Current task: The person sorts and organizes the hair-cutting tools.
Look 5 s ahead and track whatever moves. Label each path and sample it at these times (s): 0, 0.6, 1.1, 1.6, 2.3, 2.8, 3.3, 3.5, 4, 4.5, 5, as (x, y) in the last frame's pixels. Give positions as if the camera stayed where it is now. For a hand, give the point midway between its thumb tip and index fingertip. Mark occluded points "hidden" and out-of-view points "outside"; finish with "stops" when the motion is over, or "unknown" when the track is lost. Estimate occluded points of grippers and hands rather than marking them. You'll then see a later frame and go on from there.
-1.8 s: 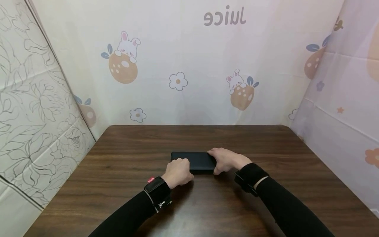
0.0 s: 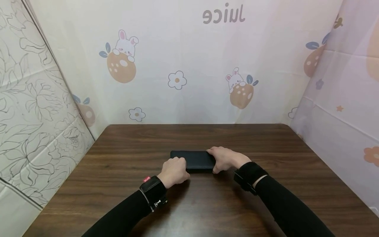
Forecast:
left hand: (191, 176) (190, 176) (188, 176) (186, 177) (184, 176) (183, 176) (182, 176) (182, 176) (180, 176) (179, 176) (177, 174)

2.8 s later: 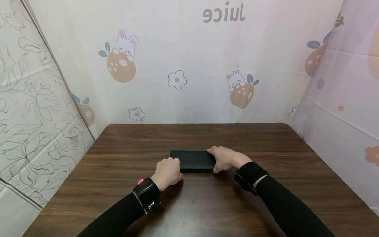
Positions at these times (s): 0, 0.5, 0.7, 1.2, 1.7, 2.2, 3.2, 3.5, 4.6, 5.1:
left hand: (184, 176) (182, 176) (183, 176) (181, 176) (179, 176) (178, 175) (173, 173) (173, 172) (173, 170) (172, 169)

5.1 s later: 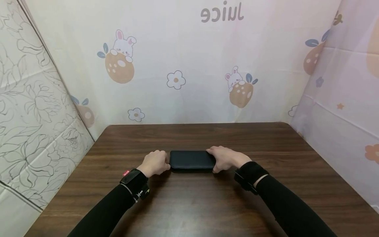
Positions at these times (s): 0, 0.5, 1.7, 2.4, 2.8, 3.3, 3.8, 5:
left hand: (172, 169) (172, 168) (171, 166) (171, 166) (172, 165) (172, 162) stops

